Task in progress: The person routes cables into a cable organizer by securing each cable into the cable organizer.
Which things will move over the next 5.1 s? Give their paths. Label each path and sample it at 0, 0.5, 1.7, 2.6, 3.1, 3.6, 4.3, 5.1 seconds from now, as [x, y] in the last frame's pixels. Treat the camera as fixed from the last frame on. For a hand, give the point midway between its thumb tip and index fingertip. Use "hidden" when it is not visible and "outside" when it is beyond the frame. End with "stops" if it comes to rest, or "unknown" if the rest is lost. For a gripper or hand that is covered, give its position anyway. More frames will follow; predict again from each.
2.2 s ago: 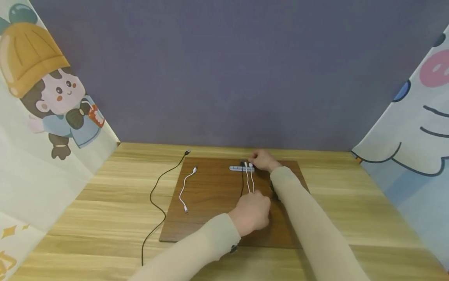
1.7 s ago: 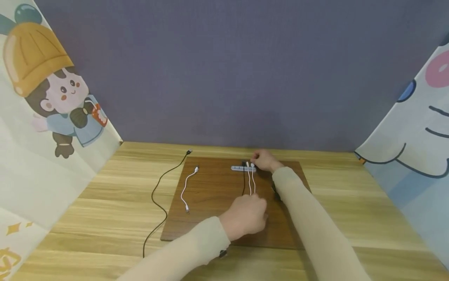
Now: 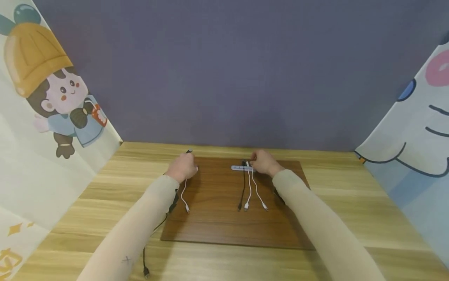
short white cable: [184, 190] [185, 200] [195, 186] [214, 181] [222, 178] [227, 175] [235, 174] [238, 176]
short white cable: [256, 187] [259, 186] [251, 177] stops
left hand: [196, 166] [200, 166] [210, 161] [225, 153] [230, 149] [231, 145] [239, 148] [243, 156]
right hand: [254, 161] [251, 168] [249, 198] [223, 182] [218, 192] [223, 197] [233, 200] [235, 201]

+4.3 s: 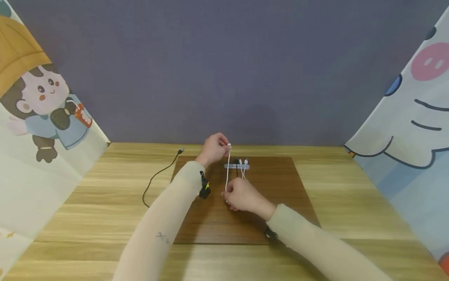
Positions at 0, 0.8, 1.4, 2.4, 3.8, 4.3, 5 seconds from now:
short white cable: [228, 173] [230, 175] [231, 177] [231, 179] [231, 182] stops
left hand: [231, 146] [235, 154] [234, 156] [234, 158] stops
right hand: [226, 199] [228, 200] [234, 201] [233, 204] [232, 207] [235, 205] [253, 192]

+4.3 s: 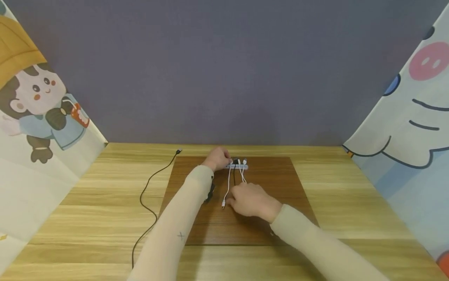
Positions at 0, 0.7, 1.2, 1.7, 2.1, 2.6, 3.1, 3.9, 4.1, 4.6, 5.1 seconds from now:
long black cable: [149, 209] [149, 209] [149, 209] [149, 209] [149, 209] [149, 209] [149, 209] [155, 224] [154, 222] [154, 214] [163, 207]
left hand: [232, 161] [232, 161] [231, 161] [224, 161] [204, 154] [179, 153] [181, 147] [179, 153] [185, 148] [195, 141] [212, 137]
right hand: [233, 205] [252, 192] [256, 196] [256, 196] [257, 196] [257, 197] [256, 196] [255, 196] [255, 196] [255, 196] [234, 178]

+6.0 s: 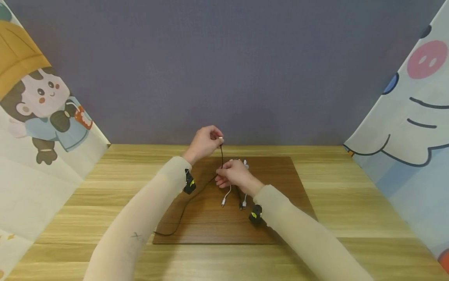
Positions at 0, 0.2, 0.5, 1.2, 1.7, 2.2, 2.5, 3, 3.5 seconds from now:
long black cable: [184, 209] [186, 211] [190, 214] [198, 214] [198, 216] [196, 216] stops
left hand: [224, 139] [226, 142] [228, 148] [230, 153] [231, 156] [230, 156] [226, 158] [223, 181] [215, 195]
right hand: [218, 174] [219, 179] [224, 184] [229, 185] [228, 187] [228, 191] [227, 199] [230, 202] [232, 203]

